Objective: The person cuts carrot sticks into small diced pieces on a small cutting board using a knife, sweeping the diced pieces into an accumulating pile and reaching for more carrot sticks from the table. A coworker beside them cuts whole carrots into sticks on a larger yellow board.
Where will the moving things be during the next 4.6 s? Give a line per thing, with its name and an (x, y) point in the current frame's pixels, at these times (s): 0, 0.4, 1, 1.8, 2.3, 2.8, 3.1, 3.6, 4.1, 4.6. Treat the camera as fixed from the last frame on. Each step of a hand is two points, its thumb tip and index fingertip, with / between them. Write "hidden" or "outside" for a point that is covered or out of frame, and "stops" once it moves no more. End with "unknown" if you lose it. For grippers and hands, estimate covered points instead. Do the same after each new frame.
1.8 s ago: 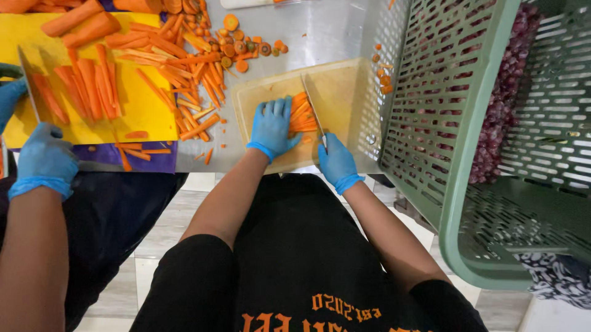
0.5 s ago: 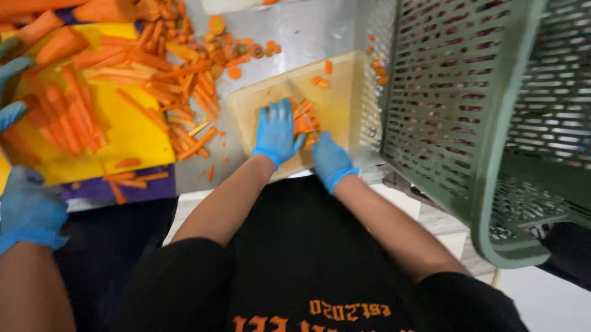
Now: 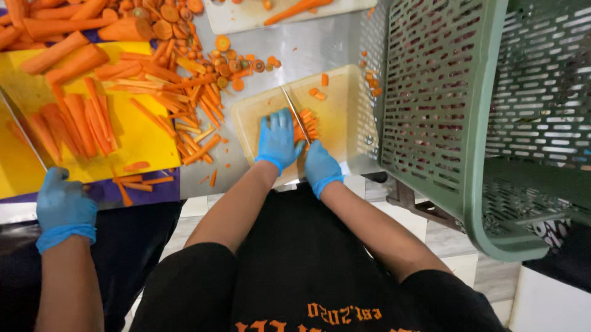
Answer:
kitchen knife with red handle: (301, 125) (310, 135) (313, 132) (318, 128) (333, 128) (334, 127) (335, 127) (303, 132) (308, 135) (303, 139)
left hand: (303, 143)/(287, 110) (301, 139)/(285, 107) (352, 174)/(343, 149) (119, 180)/(115, 181) (95, 183)/(94, 191) (70, 183)/(67, 190) (73, 166)/(71, 165) (289, 143)/(275, 118) (289, 150)/(285, 99) (287, 164)/(286, 104)
right hand: (311, 151)/(316, 148) (314, 161)/(323, 157) (310, 156)/(317, 149) (321, 157)/(324, 157) (331, 158)/(333, 162) (333, 159)/(332, 160) (335, 157)/(339, 162) (314, 157)/(322, 154) (317, 155)/(323, 152) (313, 162)/(317, 159)

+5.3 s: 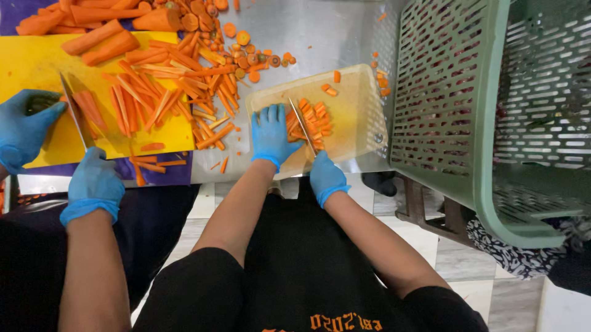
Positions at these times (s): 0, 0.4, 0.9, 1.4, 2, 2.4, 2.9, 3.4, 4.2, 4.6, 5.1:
kitchen knife with red handle: (307, 136) (317, 136) (308, 137) (307, 138) (296, 140) (367, 165) (370, 177) (368, 166) (325, 176) (334, 162) (324, 167)
bunch of carrot sticks and diced pieces: (310, 123) (313, 120) (310, 122) (311, 123) (310, 125) (317, 124) (332, 104) (344, 116) (336, 116) stops
left hand: (300, 144)/(281, 107) (301, 137)/(289, 113) (296, 146)/(287, 116) (296, 145)/(291, 128) (292, 143)/(284, 126) (324, 160)/(298, 114) (336, 113)/(321, 77) (341, 135)/(346, 106) (256, 143)/(239, 115) (170, 95)/(125, 86) (143, 91)/(106, 86)
right hand: (316, 161)/(322, 159) (322, 161)/(326, 154) (316, 163)/(324, 161) (314, 165)/(321, 164) (305, 167)/(309, 162) (362, 184)/(360, 182) (368, 200)/(363, 203) (369, 193)/(368, 191) (415, 237)/(415, 230) (416, 240)/(420, 227) (422, 253)/(430, 232)

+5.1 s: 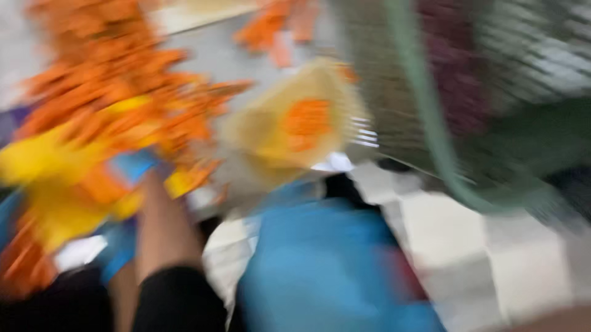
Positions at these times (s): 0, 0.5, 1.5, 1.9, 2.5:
kitchen knife with red handle: (310, 169) (314, 168) (308, 134) (302, 131) (297, 121)
bunch of carrot sticks: (134, 143) (154, 136) (277, 137) (279, 143) (275, 129)
left hand: (136, 145)/(105, 151) (168, 142)/(142, 143) (278, 161)/(255, 136) (280, 164)/(258, 140) (277, 150)/(255, 128)
right hand: (399, 240)/(404, 217) (337, 185)/(343, 177) (322, 155)/(328, 152) (318, 155)/(324, 149) (321, 154)/(318, 134)

